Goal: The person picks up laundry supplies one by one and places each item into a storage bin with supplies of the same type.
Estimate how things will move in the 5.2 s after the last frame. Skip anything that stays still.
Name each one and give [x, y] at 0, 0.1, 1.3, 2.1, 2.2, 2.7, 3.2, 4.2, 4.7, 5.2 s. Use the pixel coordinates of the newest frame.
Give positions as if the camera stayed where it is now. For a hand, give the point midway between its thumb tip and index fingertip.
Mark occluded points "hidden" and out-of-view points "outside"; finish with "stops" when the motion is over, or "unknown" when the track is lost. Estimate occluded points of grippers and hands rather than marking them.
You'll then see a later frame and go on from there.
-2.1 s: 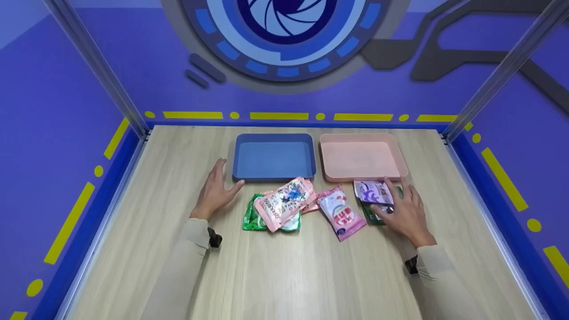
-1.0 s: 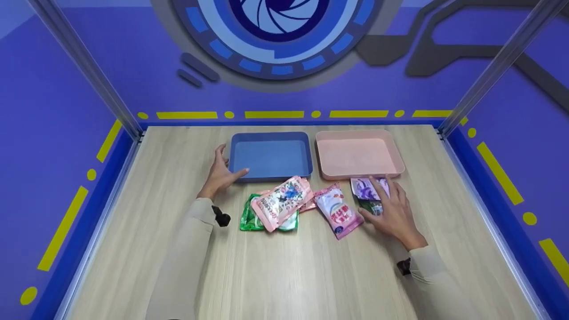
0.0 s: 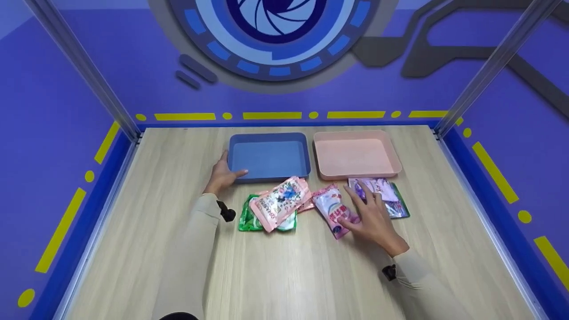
right hand: [344, 207] [342, 208] [332, 215] stops

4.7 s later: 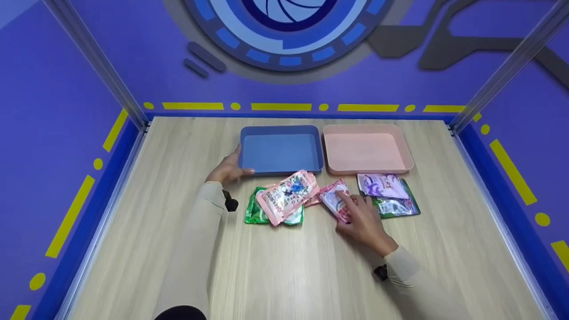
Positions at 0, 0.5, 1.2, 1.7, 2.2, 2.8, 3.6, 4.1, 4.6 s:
pink and white detergent packet: [338, 202] [339, 200] [342, 195] [343, 188] [343, 179] [347, 162] [344, 156] [338, 150] [334, 147]
right hand: [340, 210] [341, 208] [344, 203] [346, 197] [347, 188] [351, 172] [349, 165] [343, 160] [337, 157]

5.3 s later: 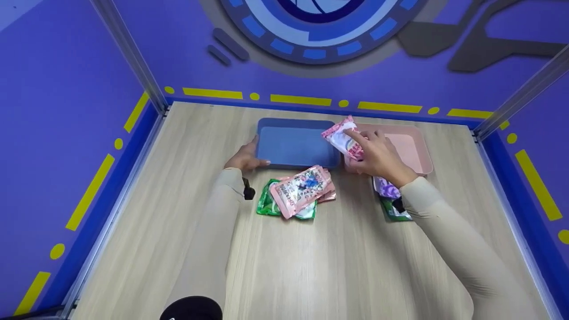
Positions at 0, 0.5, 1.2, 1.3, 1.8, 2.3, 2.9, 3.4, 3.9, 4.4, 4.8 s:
pink and white detergent packet: [345, 140] [338, 137] [328, 135] [327, 135] [320, 135] [315, 134] [309, 134] [306, 133] [303, 135] [300, 135] [297, 138]
right hand: [348, 150] [343, 148] [333, 145] [332, 145] [325, 146] [320, 145] [314, 144] [311, 143] [309, 143] [306, 143] [304, 146]

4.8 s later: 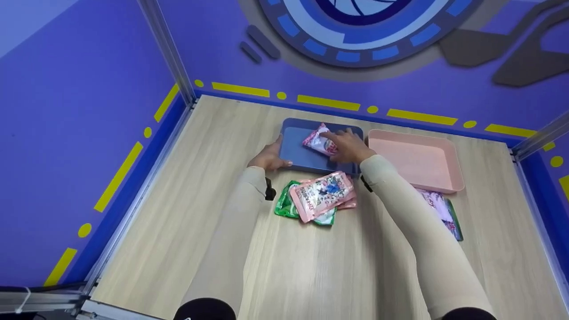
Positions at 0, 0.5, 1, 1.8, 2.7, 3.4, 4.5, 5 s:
pink and white detergent packet: [322, 141] [323, 143] [321, 143] [326, 144] [328, 144] [330, 144] stops
right hand: [327, 150] [328, 151] [327, 151] [330, 150] [334, 151] [336, 158] [333, 170] [332, 178]

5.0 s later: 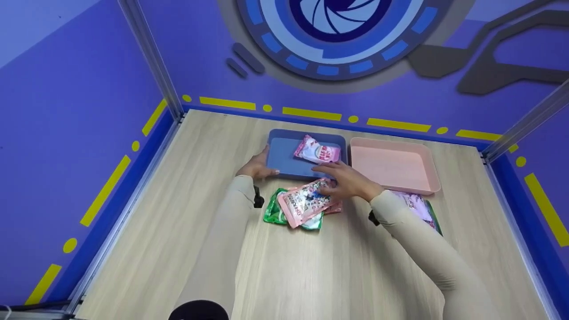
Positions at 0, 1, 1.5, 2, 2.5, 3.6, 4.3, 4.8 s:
right hand: [317, 184] [314, 200] [314, 203] [313, 205] [311, 206] stops

